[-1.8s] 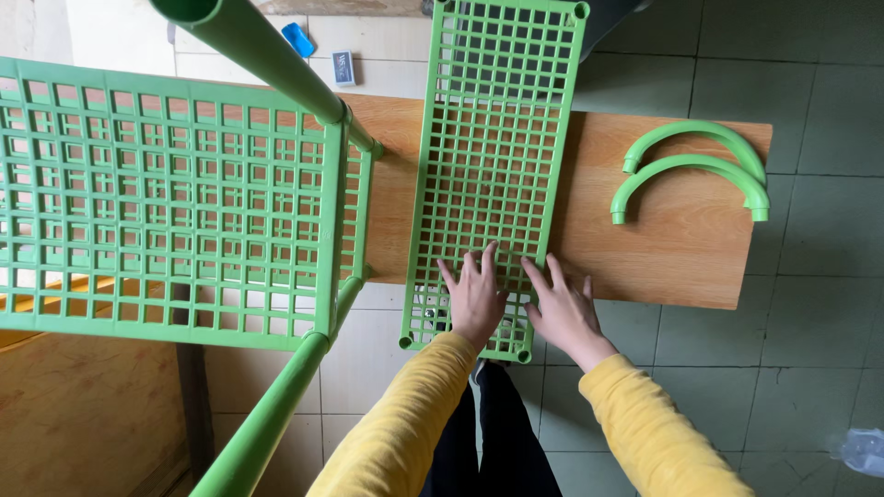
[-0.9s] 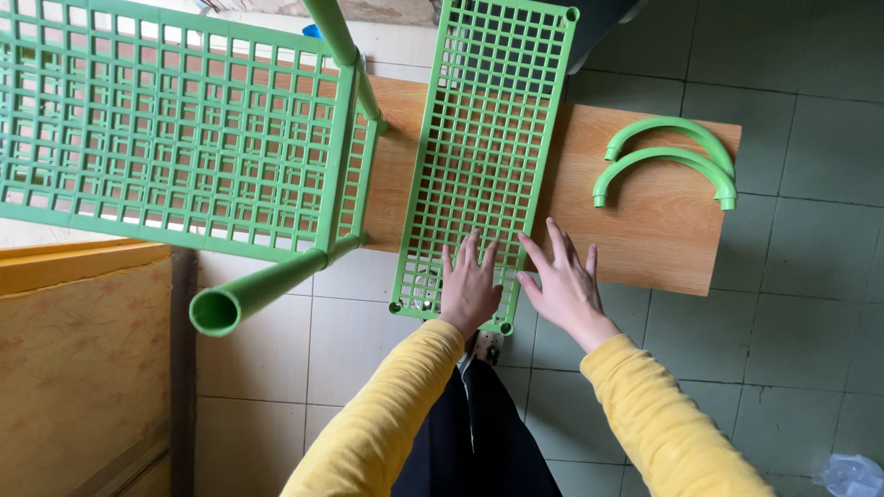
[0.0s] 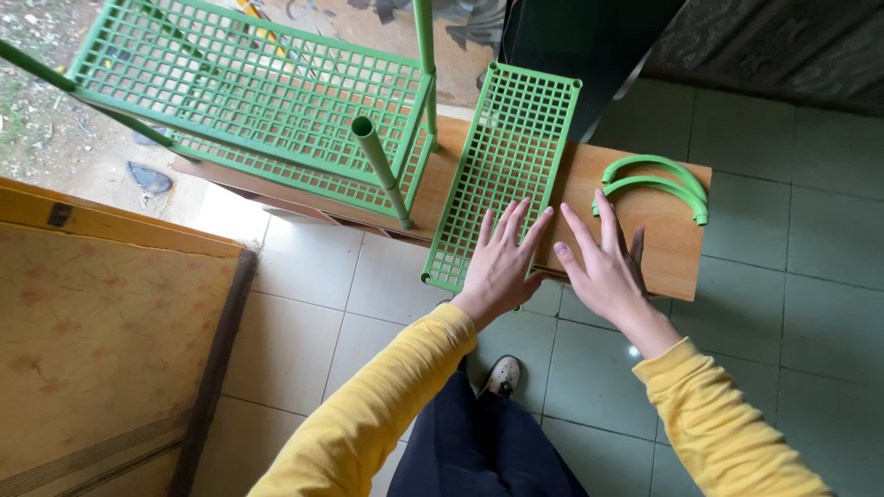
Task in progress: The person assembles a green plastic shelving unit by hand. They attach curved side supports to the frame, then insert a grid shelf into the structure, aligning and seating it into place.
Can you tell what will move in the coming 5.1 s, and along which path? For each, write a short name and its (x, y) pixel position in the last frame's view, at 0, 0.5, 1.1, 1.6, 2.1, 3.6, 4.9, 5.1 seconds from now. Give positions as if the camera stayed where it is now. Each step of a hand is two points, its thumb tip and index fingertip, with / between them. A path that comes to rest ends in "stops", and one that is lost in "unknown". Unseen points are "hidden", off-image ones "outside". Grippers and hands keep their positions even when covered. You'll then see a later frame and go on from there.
green plastic straight tube: (376, 155) (376, 155) (376, 155) (376, 155) (364, 164) (357, 160) (375, 161) (363, 158)
left hand: (543, 277)/(548, 207) (530, 258)/(538, 175) (371, 188)/(326, 100) (344, 205)/(331, 144) (369, 220)/(372, 167) (361, 218)/(364, 162) stops
right hand: (560, 247)/(565, 207) (558, 256)/(562, 204) (448, 207)/(444, 153) (375, 163)/(363, 124) (364, 160)/(355, 126) (338, 146)/(355, 126) (366, 145)/(379, 131) (348, 142)/(362, 125)

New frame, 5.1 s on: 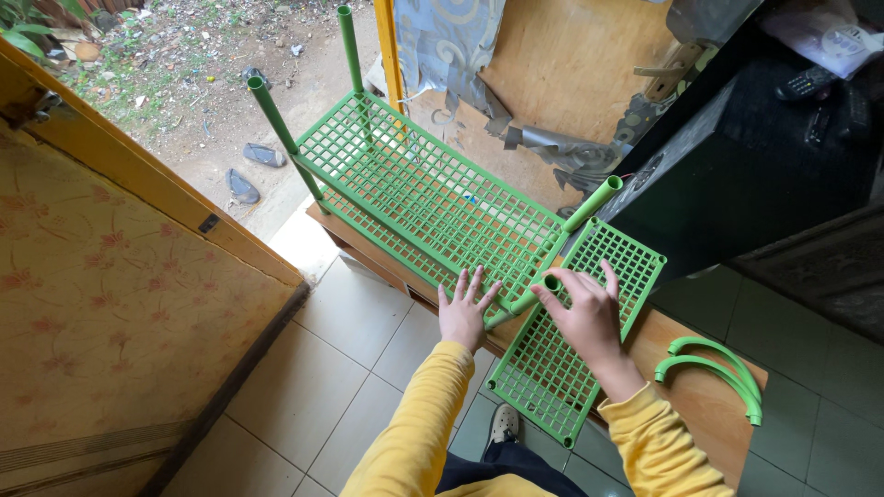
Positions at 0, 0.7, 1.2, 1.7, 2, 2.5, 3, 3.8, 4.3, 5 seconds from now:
right hand: (535, 288)/(547, 274) (532, 293)/(545, 283) (529, 287)/(550, 281) (535, 282)/(549, 272) (534, 298)/(544, 290) (527, 278)/(544, 266) (555, 294)/(567, 284) (550, 301)/(559, 286) (533, 298)/(542, 284) (536, 298)/(549, 291)

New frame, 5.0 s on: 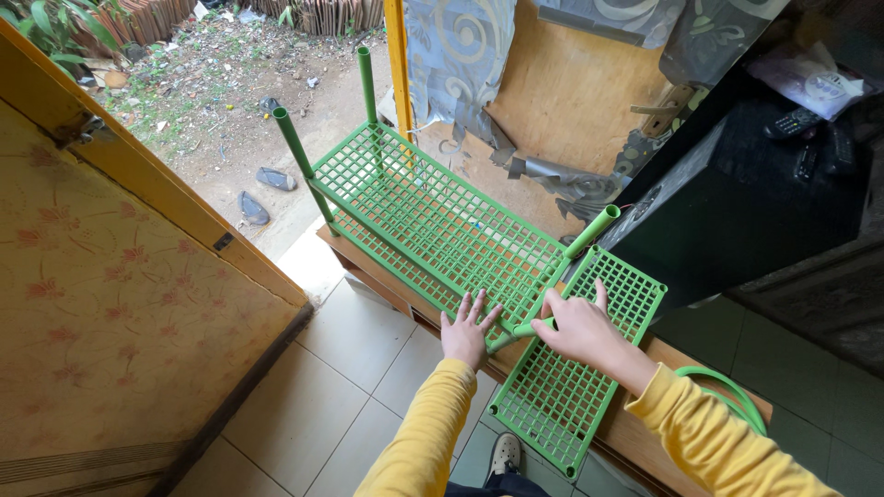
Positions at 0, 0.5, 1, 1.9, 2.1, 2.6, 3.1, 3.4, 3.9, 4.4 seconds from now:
green plastic straight tube: (533, 329) (528, 336) (546, 326) (533, 349) (543, 357) (580, 372) (619, 400) (671, 418) (737, 431) (731, 415)
left hand: (485, 349)/(502, 303) (486, 346)/(502, 304) (483, 350)/(502, 305) (482, 352)/(502, 305) (483, 353)/(503, 306) (525, 344)/(527, 290) (574, 378)/(577, 357) (635, 399)/(636, 382) (690, 425)/(727, 395) (704, 423)/(739, 390)
right hand: (537, 321)/(549, 314) (531, 340)/(535, 331) (554, 317)/(554, 321) (534, 362)/(535, 355) (548, 375)/(545, 367) (596, 405)/(602, 376) (634, 427)/(642, 405) (691, 446)/(697, 426) (766, 459)/(773, 444) (763, 439)/(764, 426)

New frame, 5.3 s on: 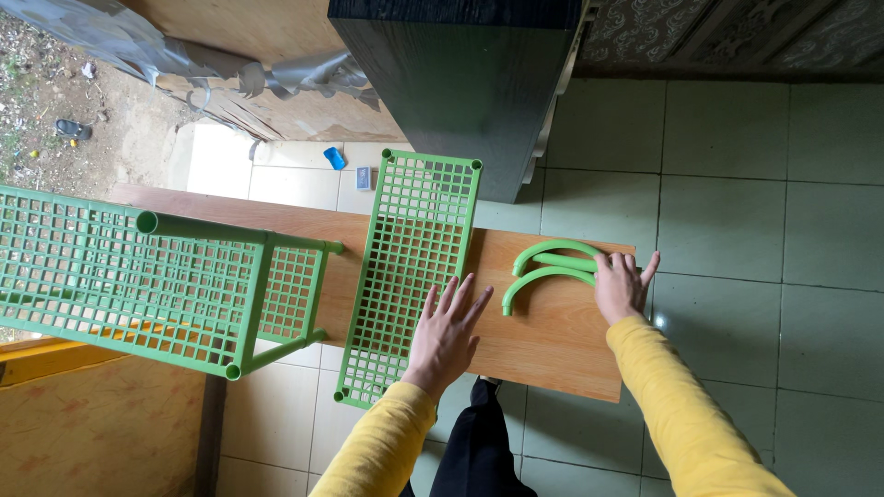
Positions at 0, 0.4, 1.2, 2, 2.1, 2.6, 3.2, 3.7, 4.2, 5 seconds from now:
green plastic straight tube: (204, 229) (204, 229) (204, 229) (204, 229) (204, 229) (204, 229) (187, 231) (190, 220) (186, 239) (183, 245)
left hand: (475, 338)/(490, 284) (474, 337)/(489, 282) (430, 359)/(432, 303) (236, 390)/(205, 340) (231, 385)/(199, 334) (242, 331)/(208, 273) (285, 299)/(253, 234) (279, 311)/(256, 236) (275, 315)/(250, 239) (273, 335)/(255, 249)
right hand: (600, 274)/(599, 259) (567, 272)/(571, 253) (474, 356)/(483, 318) (234, 418)/(229, 375) (220, 417)/(214, 374) (200, 280)/(178, 219) (171, 228)/(165, 203) (174, 211)/(170, 189) (171, 238)/(171, 219) (162, 242)/(161, 225)

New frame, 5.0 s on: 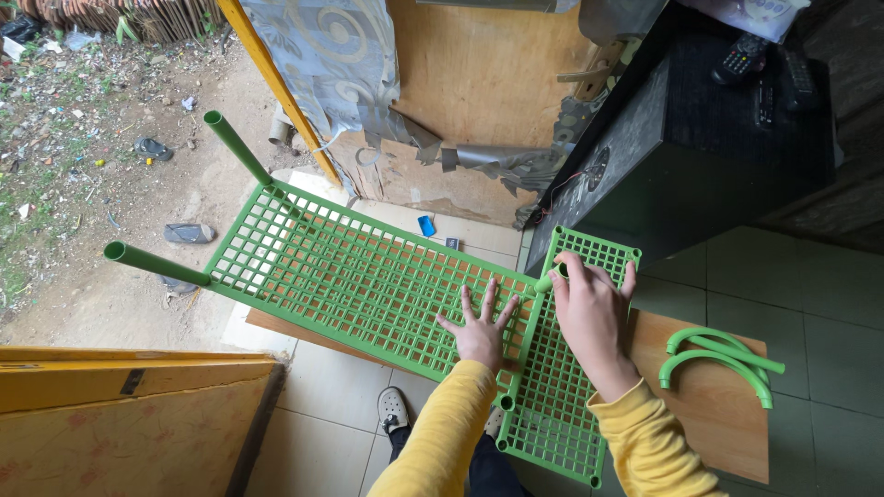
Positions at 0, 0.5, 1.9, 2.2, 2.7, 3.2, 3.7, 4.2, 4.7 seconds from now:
right hand: (552, 274)/(557, 260) (576, 259)/(582, 248) (564, 254)/(573, 245) (566, 279)/(574, 268) (556, 264)/(568, 252) (569, 264)/(581, 252) (557, 279)/(568, 265) (564, 279)/(573, 265) (554, 270)/(567, 254)

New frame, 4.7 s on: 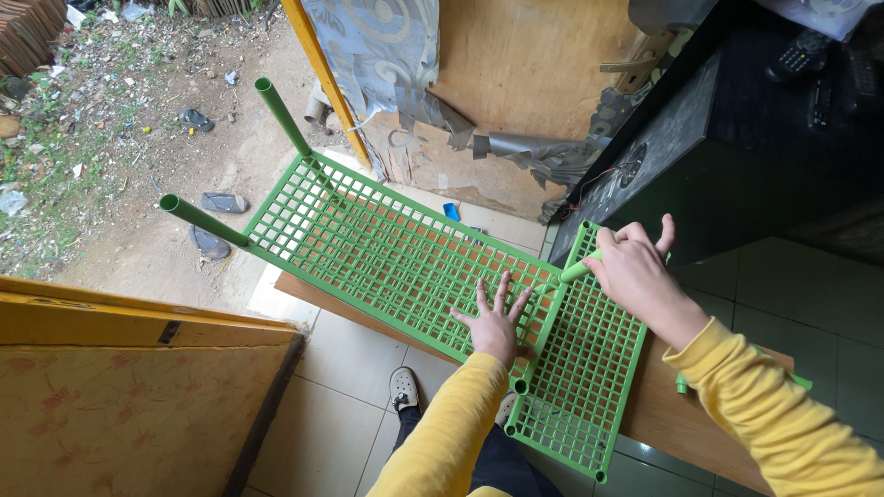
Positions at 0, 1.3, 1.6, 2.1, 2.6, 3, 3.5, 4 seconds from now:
green plastic straight tube: (581, 266) (597, 263) (584, 265) (581, 267) (591, 266) (573, 266) (594, 303) (617, 373)
left hand: (536, 361)/(529, 285) (539, 358)/(531, 283) (538, 358)/(531, 282) (540, 355)/(530, 279) (538, 356)/(530, 278) (534, 355)/(529, 279) (538, 339)/(516, 273) (558, 372)/(543, 326)
right hand: (585, 262)/(599, 246) (610, 265)/(611, 257) (590, 273)/(590, 260) (588, 282)/(584, 266) (605, 276)/(600, 262) (581, 279)/(562, 260) (629, 332)/(617, 327) (663, 413)/(670, 405)

